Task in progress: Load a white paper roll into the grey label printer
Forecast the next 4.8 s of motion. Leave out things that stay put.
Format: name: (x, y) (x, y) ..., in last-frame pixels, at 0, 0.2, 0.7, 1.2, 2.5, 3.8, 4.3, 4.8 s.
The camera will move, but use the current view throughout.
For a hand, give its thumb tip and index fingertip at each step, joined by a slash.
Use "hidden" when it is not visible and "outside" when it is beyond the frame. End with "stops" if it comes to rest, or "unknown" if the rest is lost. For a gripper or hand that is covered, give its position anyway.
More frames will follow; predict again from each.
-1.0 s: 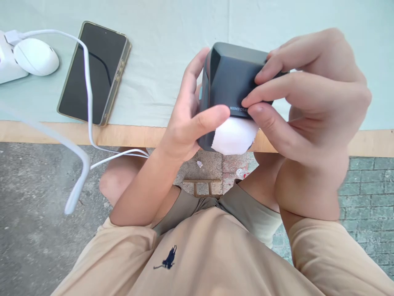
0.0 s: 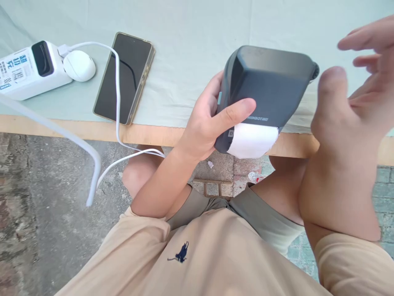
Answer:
grey label printer: (260, 99) (261, 98) (262, 98) (258, 95) (267, 94) (264, 93) (257, 87) (260, 95)
white paper roll with narrow core: (252, 140) (252, 140) (250, 139) (247, 133) (256, 107) (359, 54) stops
thin paper roll with wide black core: (314, 72) (314, 72) (314, 72) (314, 72) (314, 72) (314, 72) (343, 53) (306, 70)
left hand: (256, 90)/(258, 77) (259, 90)/(258, 77) (260, 93)/(257, 77) (254, 83)/(251, 74) (244, 84)/(262, 65) (241, 84)/(257, 59) (221, 76)/(246, 56) (249, 89)/(253, 56)
right hand: (320, 80)/(326, 47) (291, 93)/(296, 64) (282, 98)/(295, 61) (290, 98)/(304, 55) (290, 69)/(276, 63) (332, 76)/(385, 15) (309, 78)/(374, 12) unknown

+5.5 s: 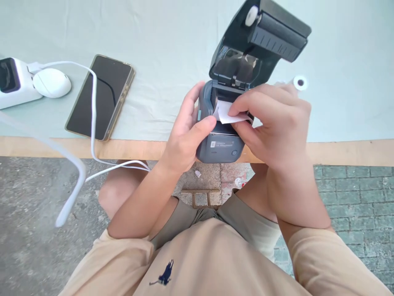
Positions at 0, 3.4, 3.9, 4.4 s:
grey label printer: (225, 113) (231, 125) (227, 120) (228, 117)
thin paper roll with wide black core: (229, 112) (219, 142) (220, 146) (222, 145)
left hand: (213, 115)/(213, 86) (225, 117)/(239, 112) (224, 119)/(221, 107) (218, 114)/(219, 108)

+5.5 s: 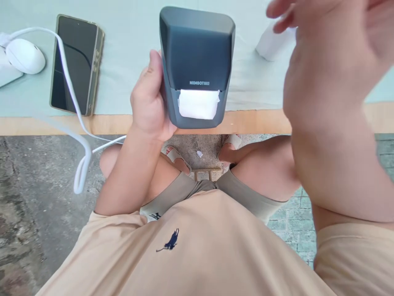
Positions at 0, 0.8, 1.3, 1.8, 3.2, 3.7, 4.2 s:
white paper roll with narrow core: (274, 41) (274, 41) (274, 41) (274, 41) (274, 41) (255, 42) (224, 43)
thin paper roll with wide black core: (198, 104) (190, 96) (189, 105) (197, 76) hidden hidden hidden
left hand: (156, 49)/(193, 52) (161, 54)/(181, 56) (153, 47)/(181, 57) (170, 55)/(190, 37) (180, 67)/(189, 30) (181, 70)/(189, 29) (181, 62)/(189, 28)

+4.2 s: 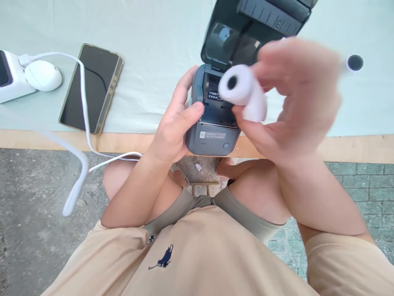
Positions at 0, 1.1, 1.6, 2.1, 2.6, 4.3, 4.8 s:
grey label printer: (217, 103) (218, 102) (219, 111) (220, 110) (219, 109) (220, 107) (222, 107)
white paper roll with narrow core: hidden (221, 124) (216, 150) (218, 146) (214, 146) (275, 94) (291, 94)
left hand: (200, 98)/(208, 70) (217, 135)/(201, 70) (209, 131)/(201, 77) (184, 88)/(215, 86) (181, 84)/(210, 84) (201, 103)/(202, 73) (204, 103)/(207, 77)

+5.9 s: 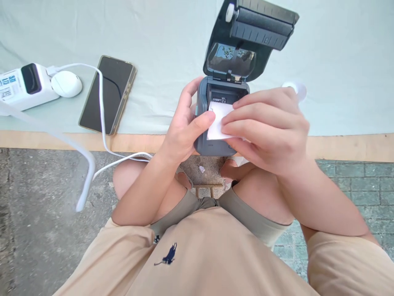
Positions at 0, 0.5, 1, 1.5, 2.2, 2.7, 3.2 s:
grey label printer: (222, 109) (224, 109) (220, 109) (224, 115) (224, 99) (220, 103) (219, 104)
thin paper roll with wide black core: (222, 119) (227, 124) (226, 133) (224, 150) (222, 137) (218, 141) (215, 139)
left hand: (213, 110)/(210, 81) (225, 130)/(209, 80) (222, 132)/(204, 80) (216, 117)/(218, 92) (188, 87)/(225, 89) (192, 92)/(218, 94) (187, 91)/(211, 95)

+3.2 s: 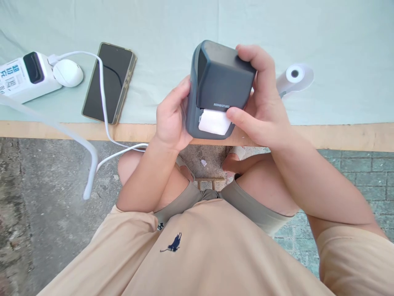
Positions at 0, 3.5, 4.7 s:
white paper roll with narrow core: (292, 80) hidden (228, 87)
thin paper roll with wide black core: (214, 123) (330, 54) (330, 54)
left hand: (187, 76)/(211, 80) (212, 88)/(215, 70) (210, 89)/(215, 70)

